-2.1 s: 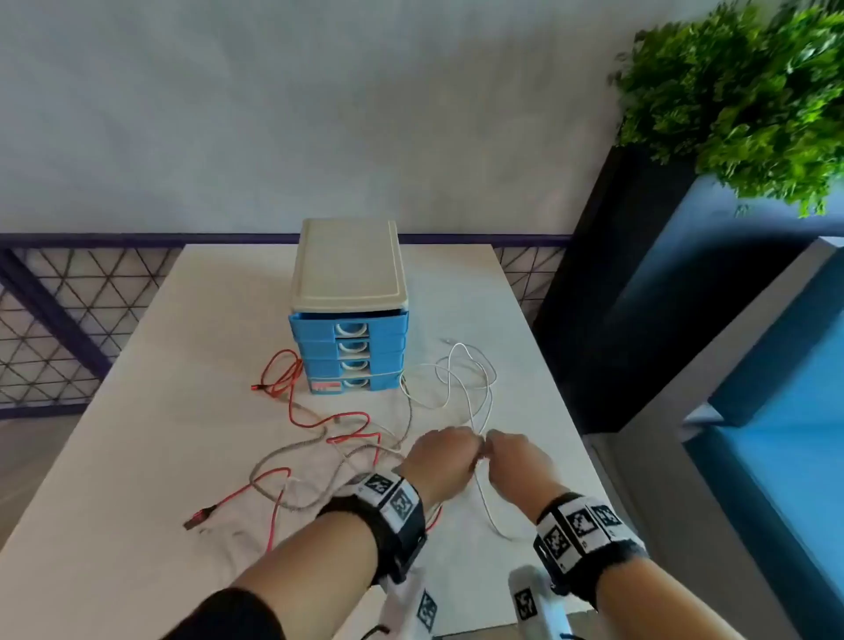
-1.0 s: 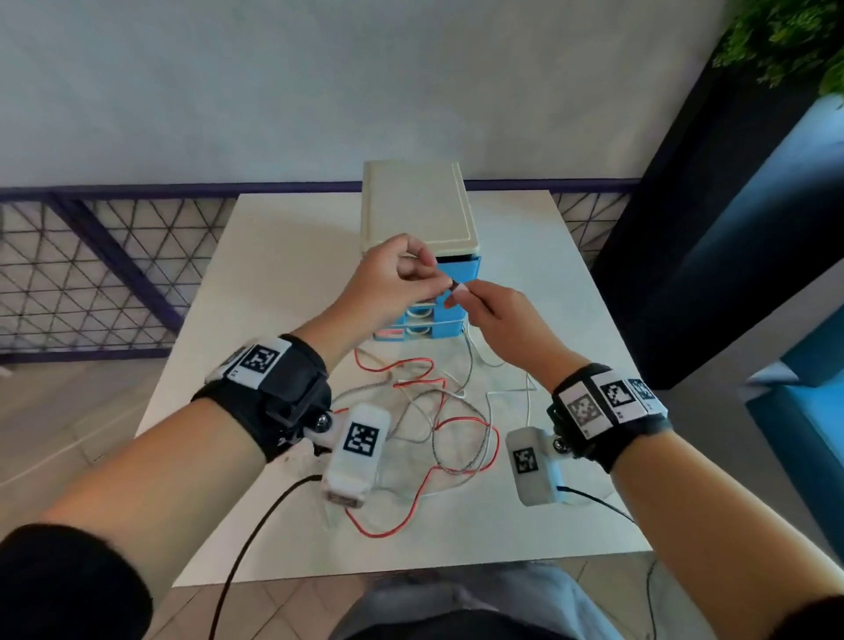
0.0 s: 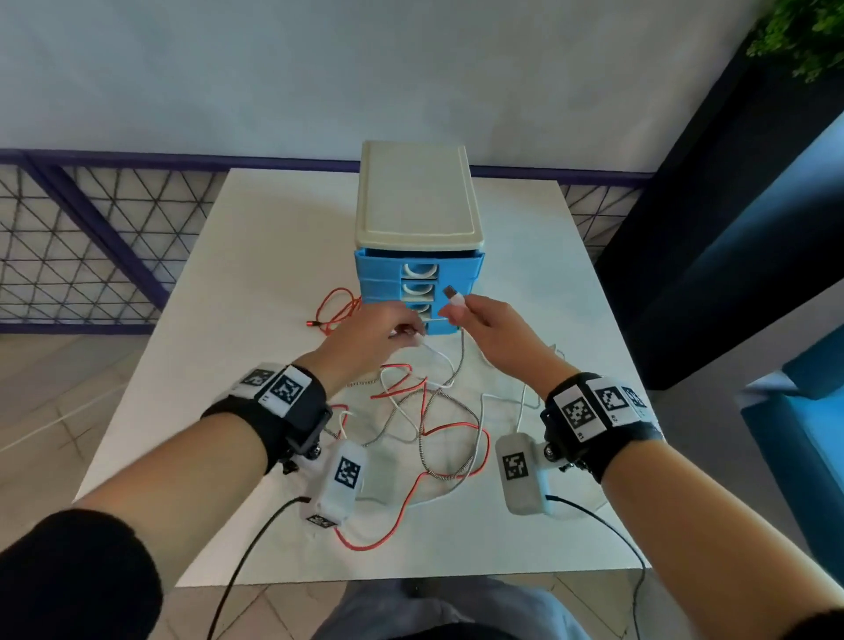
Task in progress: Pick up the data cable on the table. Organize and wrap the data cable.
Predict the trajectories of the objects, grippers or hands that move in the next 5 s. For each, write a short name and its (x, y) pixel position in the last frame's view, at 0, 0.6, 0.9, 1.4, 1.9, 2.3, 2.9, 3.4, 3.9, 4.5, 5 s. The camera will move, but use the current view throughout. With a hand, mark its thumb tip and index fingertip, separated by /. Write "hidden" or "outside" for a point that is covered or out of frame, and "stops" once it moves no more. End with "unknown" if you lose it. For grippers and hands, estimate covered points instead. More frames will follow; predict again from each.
bunch of red, white and grey data cables: (425, 402) (418, 401) (432, 394) (412, 395) (416, 409) (420, 418) (402, 405) (401, 393) (418, 376) (423, 392) (405, 361)
left hand: (418, 340)/(423, 336) (431, 306)/(406, 308) (448, 369)/(437, 387) (345, 332)/(361, 347) (433, 355)/(437, 384) (429, 372)/(440, 394) (265, 445)/(259, 442) (342, 291)/(346, 288) (426, 236)/(412, 221) (474, 346)/(472, 371) (406, 374)/(399, 396)
right hand: (453, 305)/(446, 323) (444, 282)/(430, 303) (467, 266)/(458, 286) (516, 267)/(509, 280) (460, 273)/(436, 285) (463, 271)/(456, 279) (455, 281)/(442, 293) (442, 266)/(429, 287) (430, 245)/(413, 267) (437, 218)/(417, 240) (467, 199)/(453, 225)

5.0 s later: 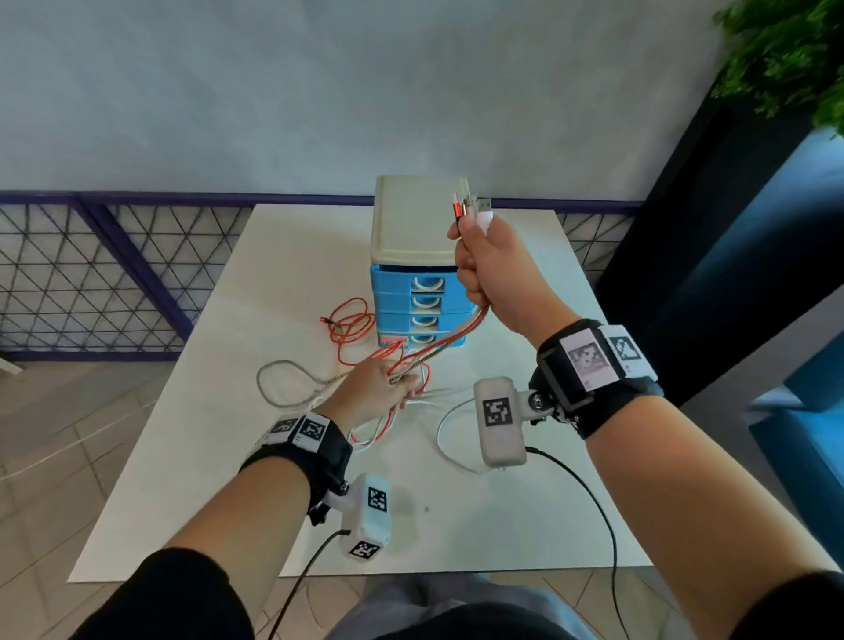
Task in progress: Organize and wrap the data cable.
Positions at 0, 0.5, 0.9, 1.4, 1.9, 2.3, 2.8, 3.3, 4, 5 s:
bunch of red, white and grey data cables: (415, 359) (417, 361) (414, 374) (413, 383) (404, 378) (411, 374) (459, 335) (450, 356) (422, 354) (487, 400)
left hand: (416, 377)/(410, 396) (389, 420)/(393, 405) (397, 398)/(402, 363) (305, 424)/(291, 425) (326, 313)/(331, 332) (341, 357)/(344, 363) (481, 322)/(480, 344) (471, 335)/(485, 345) (423, 370)/(406, 385) (488, 364)/(486, 382)
right hand: (467, 216)/(456, 237) (533, 169)/(516, 187) (502, 191)/(485, 212) (489, 213)/(473, 236) (458, 243)/(457, 258) (475, 237)/(471, 258) (467, 223)/(448, 237) (454, 243)/(438, 240) (520, 217)/(509, 244) (526, 293)/(529, 318)

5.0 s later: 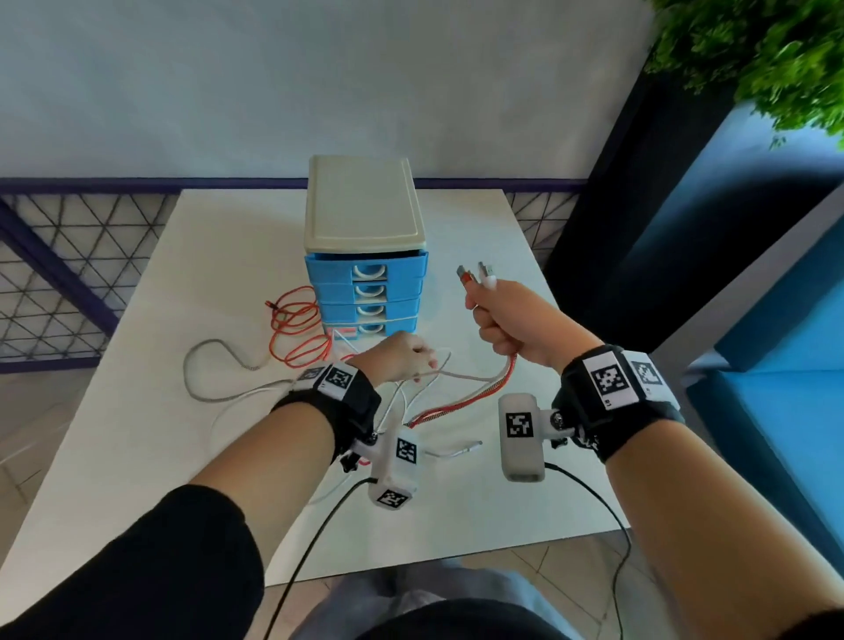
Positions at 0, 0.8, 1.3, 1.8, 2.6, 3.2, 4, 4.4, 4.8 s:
bunch of red, white and grey data cables: (435, 389) (382, 378) (399, 367) (387, 363) (382, 355) (382, 362) (397, 357) (400, 337) (395, 350)
left hand: (436, 351)/(436, 369) (361, 340)/(362, 367) (379, 247)/(373, 234) (397, 291)/(395, 268) (406, 293)/(414, 326) (412, 332)/(405, 374) (377, 344)/(359, 374) (376, 305)/(367, 300) (387, 316)/(358, 273)
right hand: (467, 278)/(471, 304) (415, 237)/(407, 262) (404, 242)/(390, 268) (414, 222)/(387, 234) (389, 197)/(369, 221) (418, 193)/(399, 232) (415, 228)/(399, 260) (379, 265)/(352, 268) (362, 294)/(361, 334)

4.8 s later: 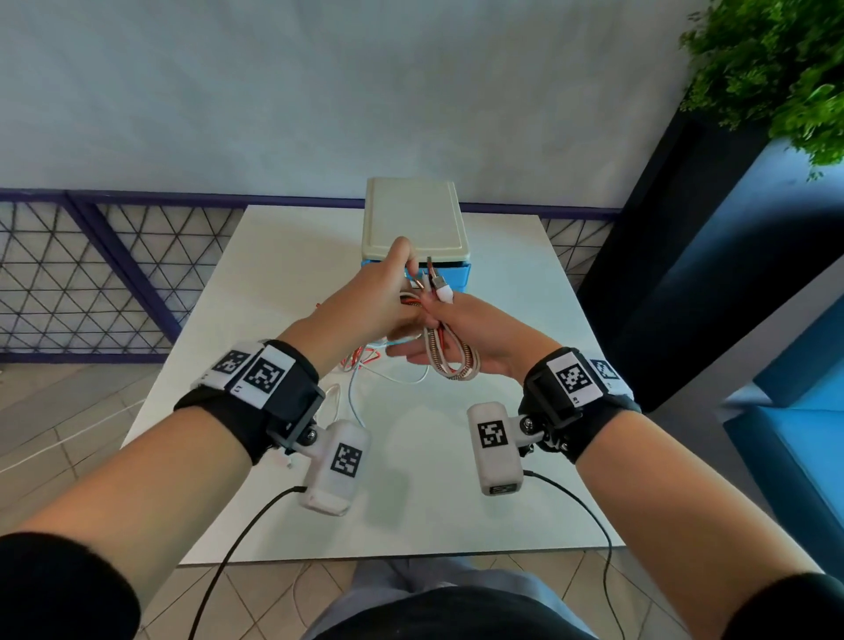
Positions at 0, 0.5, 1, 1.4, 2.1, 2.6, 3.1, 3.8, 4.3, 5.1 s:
bunch of red, white and grey data cables: (442, 343) (422, 318) (424, 320) (401, 304) (438, 294) (434, 297) (444, 302) (423, 353) (433, 357) (435, 336)
left hand: (436, 314)/(414, 274) (417, 285)/(413, 322) (404, 287)/(410, 327) (397, 289)/(394, 325) (428, 304)/(426, 319) (440, 323)/(439, 318) (444, 334)/(428, 322) (371, 325)/(381, 342) (330, 342)/(334, 343) (432, 323)/(435, 353)
right hand: (417, 292)/(414, 326) (430, 287)/(432, 308) (425, 292)/(431, 316) (433, 270)/(441, 294) (446, 246)/(446, 276) (416, 263)/(430, 289) (466, 219)/(458, 246) (488, 192)/(486, 226) (507, 187)/(502, 221) (497, 199)/(492, 230)

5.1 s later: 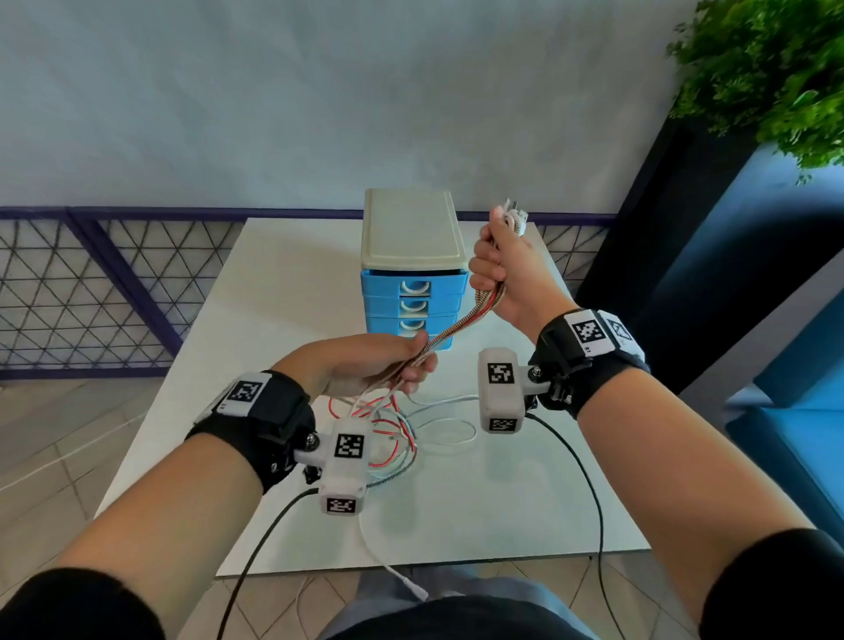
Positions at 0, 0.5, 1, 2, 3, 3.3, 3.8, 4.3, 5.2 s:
bunch of red, white and grey data cables: (435, 343) (456, 322) (450, 327) (423, 306) (432, 322) (427, 318) (424, 324) (432, 324) (446, 310)
left hand: (432, 330)/(435, 360) (437, 319)/(423, 295) (444, 325)/(413, 295) (401, 374)/(394, 362) (371, 362)/(370, 374) (333, 354)/(337, 369) (355, 360)/(355, 363) (330, 404)/(318, 428) (407, 269)/(415, 322)
right hand: (493, 207)/(488, 238) (436, 278)/(417, 303) (416, 302)/(441, 327) (437, 273)/(445, 284) (475, 285)/(478, 297) (471, 281)/(474, 295) (464, 277)/(466, 291) (490, 267)/(483, 275) (429, 293)/(436, 310)

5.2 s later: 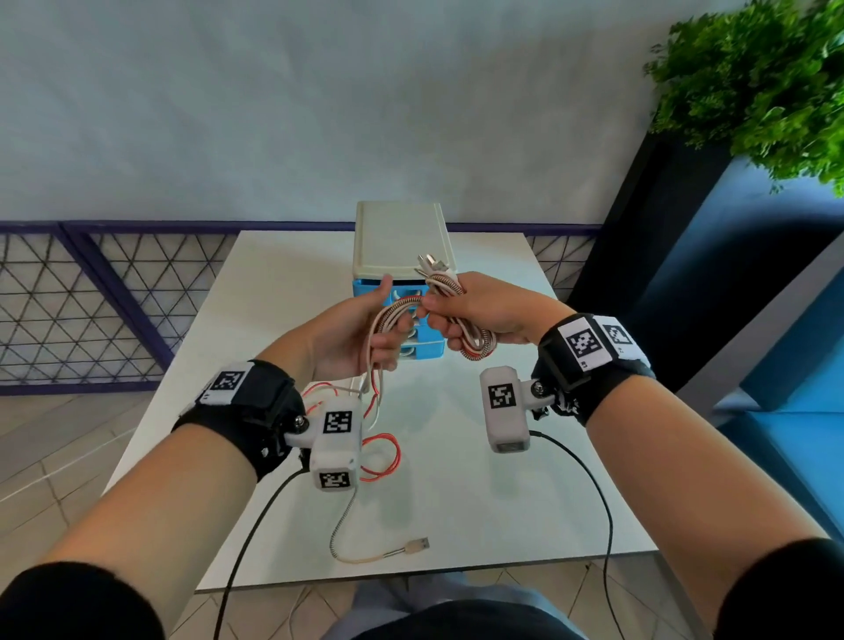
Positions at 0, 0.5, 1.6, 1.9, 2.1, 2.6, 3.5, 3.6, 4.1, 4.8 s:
bunch of red, white and grey data cables: (435, 317) (421, 311) (446, 311) (448, 321) (452, 326) (457, 330) (434, 339) (434, 339) (435, 339) (448, 313)
left hand: (396, 277)/(405, 328) (410, 323)/(417, 336) (454, 335)/(442, 370) (461, 340)/(447, 368) (455, 345)/(438, 376) (395, 340)/(386, 368) (401, 304)/(400, 320) (401, 305)/(402, 322) (406, 303)/(411, 315) (383, 407)/(389, 401)
right hand: (419, 300)/(426, 317) (431, 278)/(432, 292) (432, 239)/(430, 266) (448, 234)/(448, 268) (457, 236)/(460, 270) (468, 234)/(477, 263) (403, 298)/(391, 321) (403, 298)/(389, 324) (406, 306)/(415, 318) (445, 270)/(462, 276)

